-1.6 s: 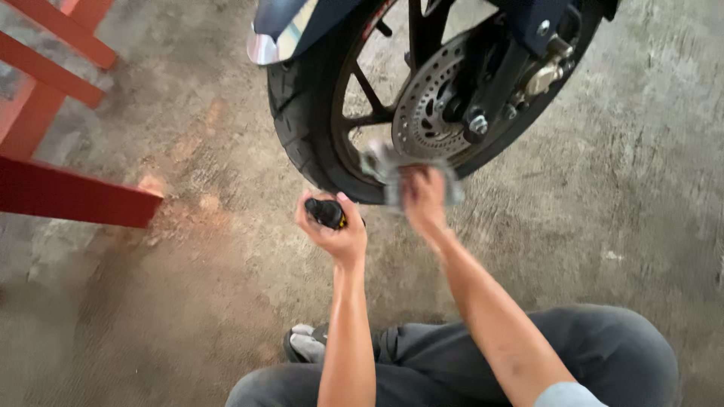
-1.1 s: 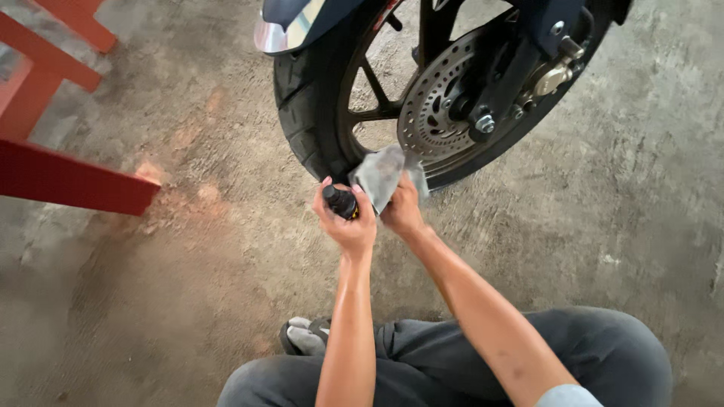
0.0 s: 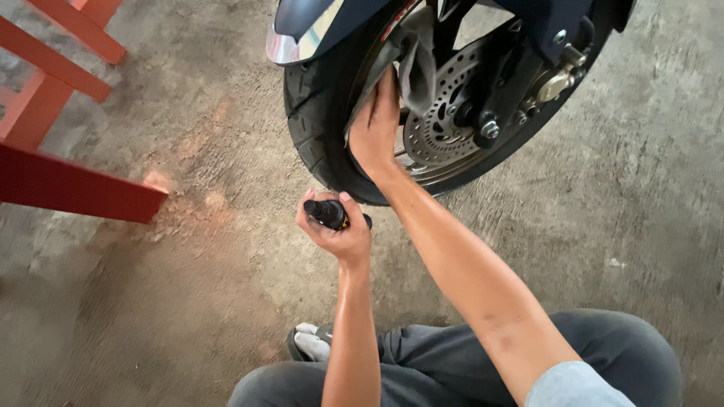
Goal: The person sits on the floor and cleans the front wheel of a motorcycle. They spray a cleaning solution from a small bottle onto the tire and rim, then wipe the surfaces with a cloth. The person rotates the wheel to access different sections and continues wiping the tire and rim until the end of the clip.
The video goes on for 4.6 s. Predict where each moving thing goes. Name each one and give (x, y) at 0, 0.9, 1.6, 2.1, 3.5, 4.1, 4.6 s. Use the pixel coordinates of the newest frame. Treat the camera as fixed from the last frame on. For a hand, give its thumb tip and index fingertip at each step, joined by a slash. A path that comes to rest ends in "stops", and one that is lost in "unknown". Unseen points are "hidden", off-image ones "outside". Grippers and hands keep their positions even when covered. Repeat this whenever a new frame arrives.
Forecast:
gray cleaning cloth: (409, 62) (388, 107) (402, 114) (382, 127) (391, 137) (391, 136) (396, 145)
left hand: (342, 194)/(310, 192) (347, 193)/(312, 191) (352, 197)/(318, 196) (351, 192)/(320, 189) (342, 194)/(318, 193) (350, 196)/(322, 196) (357, 194)/(330, 191)
right hand: (373, 89)/(385, 59) (366, 155)/(363, 139) (365, 121)/(367, 117) (350, 141)/(362, 117) (377, 158)/(377, 150) (372, 157)/(372, 140) (381, 163)/(382, 152)

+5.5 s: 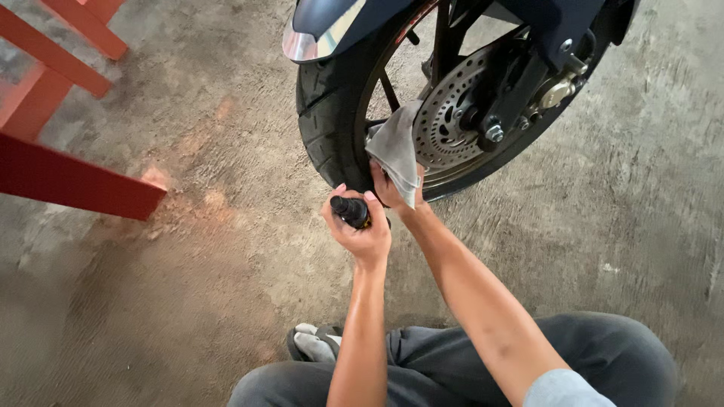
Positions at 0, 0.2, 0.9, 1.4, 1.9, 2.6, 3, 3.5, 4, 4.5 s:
gray cleaning cloth: (397, 147) (400, 145) (398, 141) (404, 148) (399, 151) (377, 157) (402, 143) (410, 106) (406, 112) (402, 132)
right hand: (371, 163)/(375, 157) (372, 157)/(388, 148) (356, 171)/(372, 152) (377, 161)/(392, 156) (375, 159)/(388, 151) (359, 180)/(380, 145) (365, 170)/(384, 152) (359, 137)/(378, 113) (360, 141)/(374, 124) (356, 154)/(375, 134)

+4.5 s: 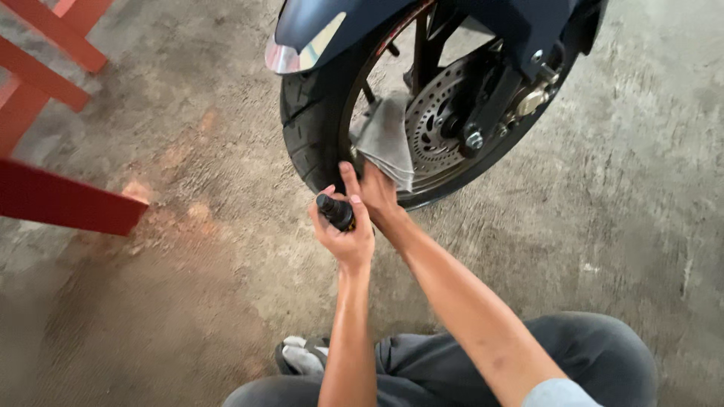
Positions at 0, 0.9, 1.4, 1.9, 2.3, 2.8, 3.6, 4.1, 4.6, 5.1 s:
gray cleaning cloth: (387, 139) (381, 128) (389, 158) (385, 156) (390, 161) (387, 159) (374, 176) (464, 89) (417, 92) (415, 90)
right hand: (343, 161)/(361, 142) (337, 159)/(356, 135) (366, 178)/(374, 159) (357, 168)/(364, 164) (359, 171)/(380, 155) (361, 164)/(374, 153) (361, 187)/(372, 167) (443, 94)/(439, 93) (419, 39)/(440, 27) (426, 42)/(435, 31)

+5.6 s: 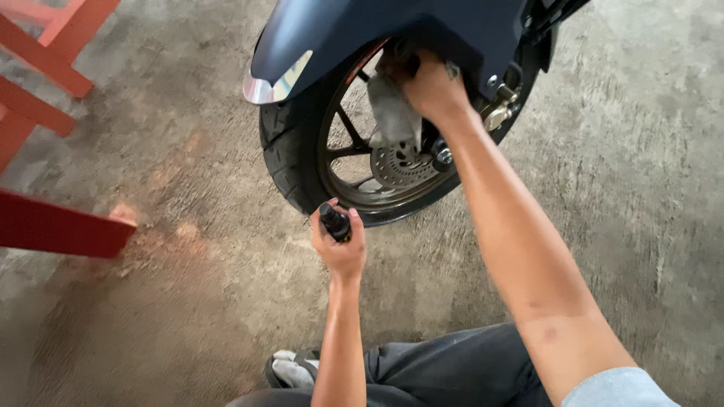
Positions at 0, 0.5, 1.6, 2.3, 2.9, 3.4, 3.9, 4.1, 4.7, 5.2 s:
small black spray bottle: (336, 223) (353, 153) (377, 134) (375, 135) (374, 136) (376, 135) (376, 138) (378, 137) (378, 133) (379, 131)
gray cleaning cloth: (394, 111) (397, 121) (405, 131) (404, 133) (403, 129) (406, 132) (407, 134) (408, 132) (410, 126) (409, 125)
left hand: (352, 211)/(336, 202) (369, 149)/(341, 118) (388, 141)/(379, 98) (387, 139)/(375, 99) (387, 139)/(374, 98) (389, 136)/(378, 96) (390, 140)/(377, 100) (388, 139)/(377, 97) (390, 138)/(381, 98) (390, 135)/(378, 93)
right hand: (404, 67)/(414, 45) (407, 95)/(420, 63) (412, 77)/(414, 49) (414, 77)/(416, 53) (416, 83)/(414, 62) (412, 75)/(420, 44) (414, 91)/(419, 62) (419, 92)/(423, 64) (412, 68)/(413, 40) (417, 91)/(429, 57)

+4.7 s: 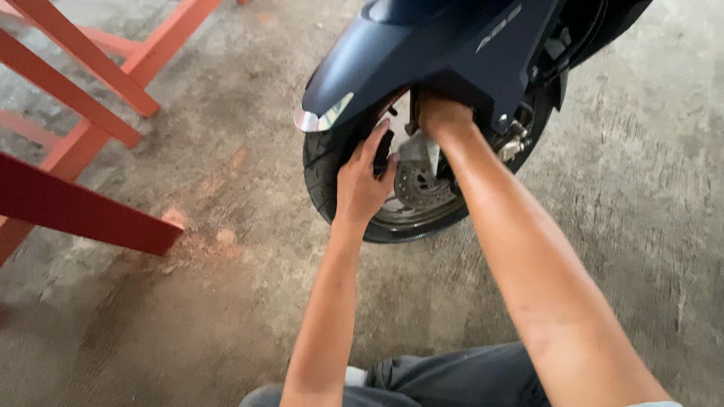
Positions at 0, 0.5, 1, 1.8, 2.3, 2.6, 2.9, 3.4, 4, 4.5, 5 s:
right hand: (422, 97)/(424, 73) (424, 117)/(436, 87) (420, 106)/(429, 72) (423, 98)/(430, 78) (420, 94)/(428, 69) (426, 105)/(432, 89) (425, 107)/(435, 89) (422, 99)/(429, 68) (420, 108)/(437, 89) (422, 99)/(426, 73) (417, 116)/(412, 75)

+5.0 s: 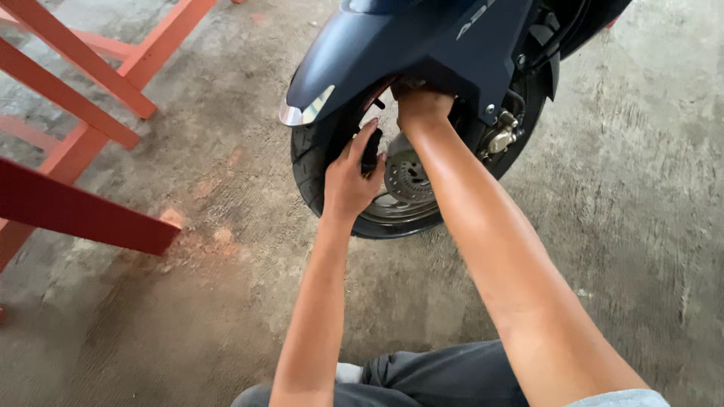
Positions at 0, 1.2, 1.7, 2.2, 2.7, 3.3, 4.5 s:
small black spray bottle: (370, 151) (328, 191) (320, 197) (317, 199) (314, 200) (320, 199) (320, 198)
gray cleaning cloth: (399, 142) (384, 136) (354, 111) (379, 192) (358, 145) (372, 170) (470, 188)
left hand: (383, 153)/(374, 117) (345, 194)/(329, 156) (340, 196)/(319, 163) (336, 198)/(315, 163) (335, 196)/(311, 163) (338, 198)/(318, 167) (338, 195)/(318, 164)
right hand: (405, 109)/(400, 67) (369, 155)/(370, 149) (401, 114)/(387, 104) (375, 200)/(388, 180) (379, 114)/(399, 117) (374, 146)/(384, 135) (441, 194)/(438, 202)

